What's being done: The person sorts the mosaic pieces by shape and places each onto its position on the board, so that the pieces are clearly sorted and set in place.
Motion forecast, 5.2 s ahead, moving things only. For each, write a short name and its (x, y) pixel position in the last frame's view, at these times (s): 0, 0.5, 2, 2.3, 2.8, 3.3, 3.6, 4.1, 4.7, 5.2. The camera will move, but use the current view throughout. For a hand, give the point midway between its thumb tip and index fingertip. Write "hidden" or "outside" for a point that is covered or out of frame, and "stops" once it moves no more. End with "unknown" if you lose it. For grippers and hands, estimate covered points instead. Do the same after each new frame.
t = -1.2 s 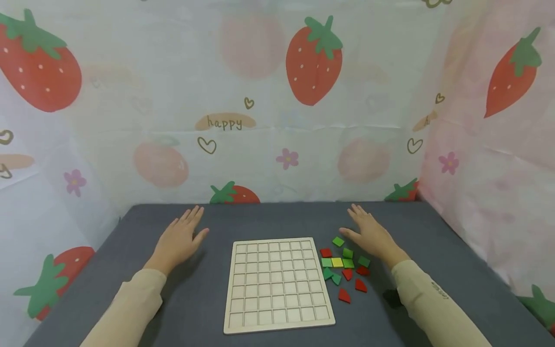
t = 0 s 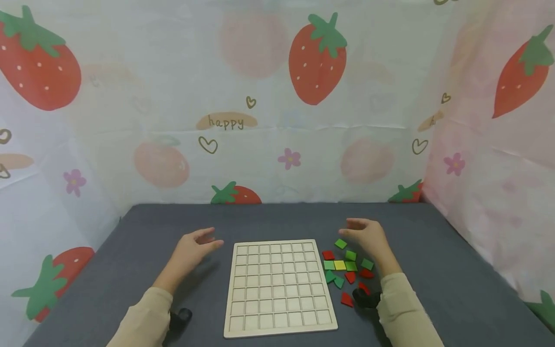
light green square tile: (341, 244) (341, 244) (339, 243) (339, 243) (321, 238) (285, 246) (270, 251) (253, 254) (244, 262) (243, 262)
left hand: (219, 231) (226, 242) (234, 263) stops
right hand: (334, 221) (335, 229) (332, 240) (333, 238) (316, 232) (283, 237) (269, 242) (254, 243) (245, 251) (243, 252)

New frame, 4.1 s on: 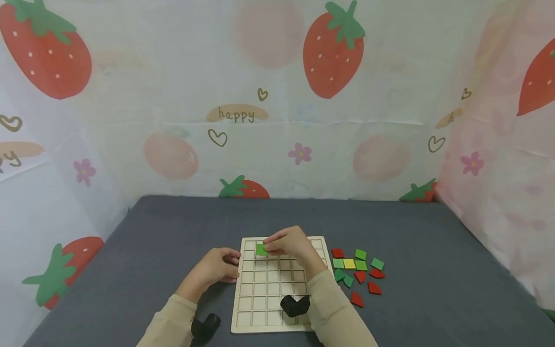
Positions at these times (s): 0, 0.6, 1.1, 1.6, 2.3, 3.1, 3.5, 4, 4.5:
light green square tile: (261, 250) (252, 258) (251, 258) (248, 261) stops
right hand: (262, 239) (253, 247) (252, 248) (250, 250) (250, 253) (249, 254) (250, 254) (259, 244) (278, 242)

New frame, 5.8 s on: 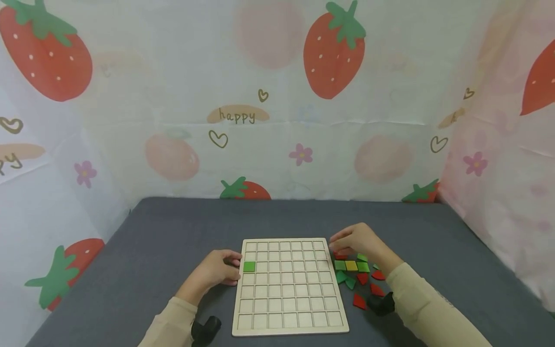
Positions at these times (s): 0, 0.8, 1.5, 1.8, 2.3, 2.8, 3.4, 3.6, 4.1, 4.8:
light green square tile: (362, 257) (362, 257) (362, 257) (362, 257) (362, 256) (362, 256) (362, 256) (361, 254) (347, 251) (317, 251)
right hand: (324, 239) (347, 240) (356, 241) (358, 244) (356, 249) (355, 252) (356, 251) (354, 248) (341, 243) (313, 242)

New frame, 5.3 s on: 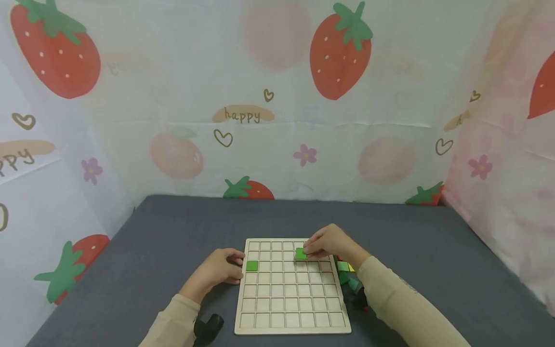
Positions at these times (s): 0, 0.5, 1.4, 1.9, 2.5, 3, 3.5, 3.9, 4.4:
light green square tile: (301, 254) (285, 256) (270, 262) (265, 264) stops
right hand: (299, 244) (284, 246) (269, 252) (266, 254) (265, 256) (265, 256) (279, 246) (304, 241) (327, 239)

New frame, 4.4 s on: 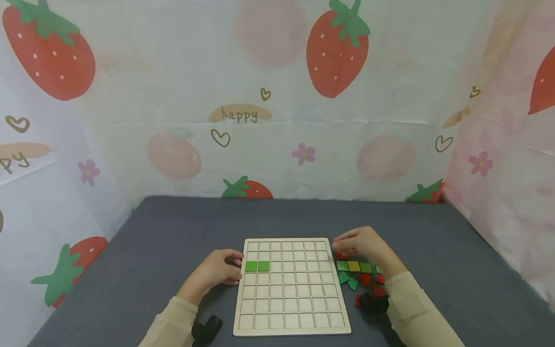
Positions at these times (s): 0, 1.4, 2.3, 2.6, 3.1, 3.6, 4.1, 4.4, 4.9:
red square tile: (342, 256) (340, 256) (341, 257) (341, 257) (332, 254) (310, 253) (293, 255) (284, 260) (277, 264)
right hand: (326, 238) (336, 250) (337, 252) (337, 250) (329, 246) (309, 244) (292, 247) (283, 251) (277, 255)

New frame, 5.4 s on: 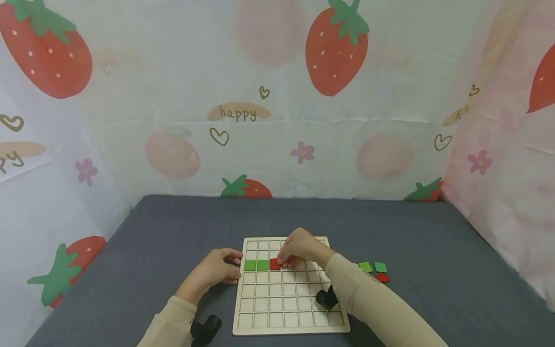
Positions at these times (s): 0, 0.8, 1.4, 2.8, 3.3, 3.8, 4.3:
right hand: (275, 255) (275, 256) (295, 241) (342, 245) (361, 248) (371, 254) (372, 260)

